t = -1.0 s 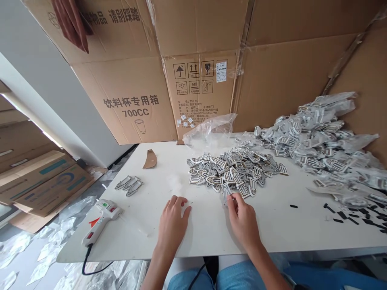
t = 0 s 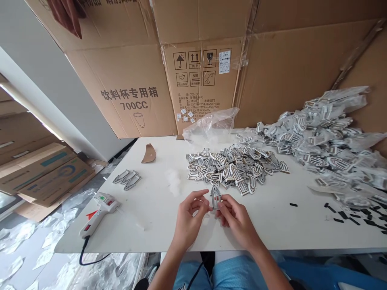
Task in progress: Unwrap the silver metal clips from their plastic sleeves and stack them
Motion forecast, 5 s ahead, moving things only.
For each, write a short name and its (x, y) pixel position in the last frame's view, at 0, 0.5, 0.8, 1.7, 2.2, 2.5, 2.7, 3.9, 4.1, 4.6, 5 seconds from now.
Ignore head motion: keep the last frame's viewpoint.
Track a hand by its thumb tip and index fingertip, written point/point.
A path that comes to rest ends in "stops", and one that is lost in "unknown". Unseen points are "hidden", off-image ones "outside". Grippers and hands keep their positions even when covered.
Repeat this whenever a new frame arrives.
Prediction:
silver metal clip: (215, 197) (212, 204) (212, 205) (211, 207) (211, 208) (210, 209) (211, 207) (213, 200) stops
silver metal clip: (236, 174) (236, 174) (236, 174) (236, 174) (236, 174) (236, 174) (236, 174) (236, 174) (236, 174) (236, 174) (236, 183)
left hand: (209, 200)/(208, 192) (211, 205)/(210, 202) (212, 207)/(211, 206) (210, 206)/(212, 202) (210, 206)/(206, 200) (209, 205)/(205, 203) (207, 204)/(204, 204) (179, 178)/(179, 174) (176, 180)/(178, 178) (170, 176)/(174, 177) (176, 185)/(181, 186)
right hand: (218, 202)/(215, 206) (217, 202)/(211, 209) (219, 203)/(210, 210) (219, 204)/(211, 207) (219, 205)/(211, 208) (215, 208)/(212, 206) (213, 215)/(216, 211) (231, 198)/(232, 197) (234, 192)/(234, 190) (233, 190)/(232, 183) (234, 200)/(230, 194)

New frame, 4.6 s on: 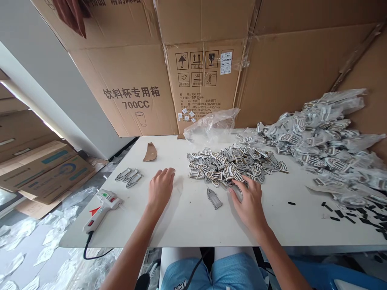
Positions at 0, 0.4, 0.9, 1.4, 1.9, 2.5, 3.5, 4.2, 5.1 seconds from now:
silver metal clip: (236, 173) (236, 181) (227, 192) (224, 195) (222, 197) (221, 202) (219, 205) (218, 206) (217, 209)
left hand: (171, 174)/(175, 175) (177, 183)/(182, 184) (182, 191)/(184, 187) (187, 187)/(187, 186) (202, 191)/(203, 203) (221, 207)/(213, 215) (215, 204)/(216, 207) (216, 204)/(216, 209) (216, 206)/(212, 209)
right hand: (232, 188)/(231, 182) (233, 197)/(230, 192) (231, 204)/(230, 208) (230, 204)/(227, 209) (229, 205)/(226, 211) (226, 205)/(223, 199) (225, 207)/(218, 200) (224, 208)/(218, 202) (223, 212)/(218, 207)

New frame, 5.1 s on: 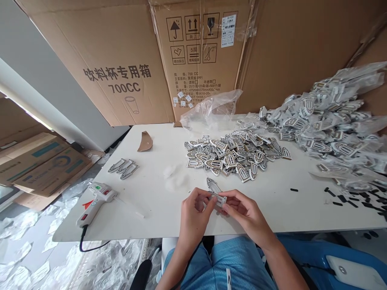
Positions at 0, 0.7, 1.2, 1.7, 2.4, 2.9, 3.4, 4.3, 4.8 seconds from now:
silver metal clip: (218, 200) (217, 199) (213, 201) (216, 189) (213, 189) stops
silver metal clip: (243, 172) (243, 172) (243, 172) (243, 172) (243, 172) (243, 172) (243, 172) (239, 178) (243, 181)
left hand: (216, 196)/(212, 199) (217, 196)/(207, 194) (217, 197)/(208, 209) (204, 188)/(203, 202) (207, 190)/(205, 203) (208, 190)/(205, 204) (205, 190)/(199, 207) (198, 188)/(207, 208) (203, 192)/(214, 190)
right hand: (224, 203)/(218, 197) (226, 203)/(221, 196) (220, 212)/(218, 207) (221, 195)/(222, 194) (212, 194)/(215, 193) (212, 194)/(216, 194) (232, 184)/(236, 181) (240, 181)/(244, 173) (242, 184)/(245, 179)

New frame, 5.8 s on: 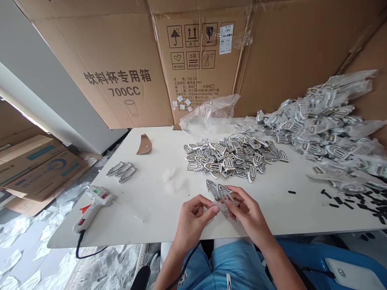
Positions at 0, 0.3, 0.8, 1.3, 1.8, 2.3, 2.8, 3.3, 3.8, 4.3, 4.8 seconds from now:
silver metal clip: (226, 196) (225, 196) (225, 196) (223, 198) (220, 203) (219, 202) (219, 202) (215, 203) (215, 188) stops
left hand: (219, 205)/(213, 212) (215, 200)/(217, 201) (211, 197)/(214, 195) (213, 198)/(215, 200) (213, 199)/(210, 205) (213, 201)/(212, 203) (215, 200)/(208, 193) (216, 200)/(211, 205) (198, 190)/(198, 196) stops
right hand: (227, 199)/(223, 188) (224, 203)/(220, 187) (225, 203)/(223, 188) (223, 206)/(220, 193) (221, 209)/(219, 200) (222, 211)/(221, 201) (224, 212)/(224, 204) (216, 216)/(218, 210) (217, 195)/(218, 191) (214, 195)/(214, 192) (212, 196)/(215, 191)

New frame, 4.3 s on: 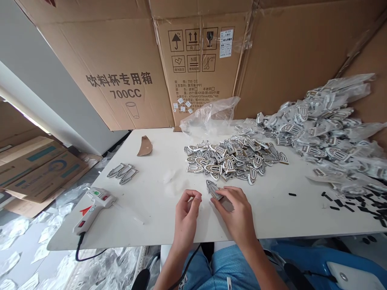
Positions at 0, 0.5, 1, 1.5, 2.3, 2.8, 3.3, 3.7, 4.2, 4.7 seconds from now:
silver metal clip: hidden hidden (226, 176) (229, 175) (218, 194) (217, 195) (217, 195) (217, 196) (215, 198) (214, 200)
left hand: (200, 193)/(200, 200) (201, 194)/(200, 200) (194, 200)/(197, 193) (197, 191)/(199, 193) (208, 196)/(210, 200) (207, 197)/(204, 205) (210, 201)/(211, 202) (209, 199)/(208, 196) (211, 200)/(209, 206) (212, 200)/(209, 205)
right hand: (214, 197)/(214, 194) (213, 198)/(216, 193) (225, 185)/(226, 176) (231, 180)/(227, 171) (223, 202)/(226, 196) (221, 202)/(225, 196) (222, 203)/(225, 196) (221, 204)/(225, 197) (220, 205)/(223, 199) (218, 207)/(221, 202)

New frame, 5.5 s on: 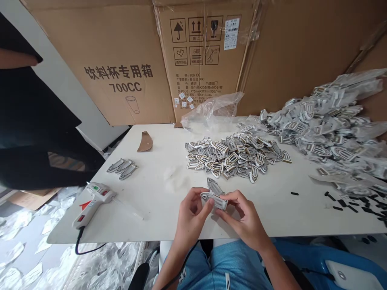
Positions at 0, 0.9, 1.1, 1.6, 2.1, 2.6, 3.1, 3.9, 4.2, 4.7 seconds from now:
silver metal clip: (215, 201) (212, 187) stops
silver metal clip: hidden hidden hidden (230, 172) (234, 174) (233, 178) (212, 198) (212, 201) (210, 201) (206, 198)
left hand: (214, 198)/(208, 192) (196, 194)/(198, 192) (194, 199)/(196, 192) (190, 189)/(188, 183) (193, 189)/(197, 199) (198, 192)/(201, 197) (205, 198)/(204, 201) (209, 203)/(214, 200) (211, 201)/(206, 192) (207, 199)/(204, 198)
right hand: (218, 209)/(219, 202) (216, 190)/(218, 191) (215, 190)/(217, 191) (227, 175)/(229, 172) (233, 174)/(232, 174) (236, 186)/(237, 182) (220, 208)/(210, 206) (220, 212)/(210, 208) (219, 216)/(213, 216) (214, 212)/(209, 207)

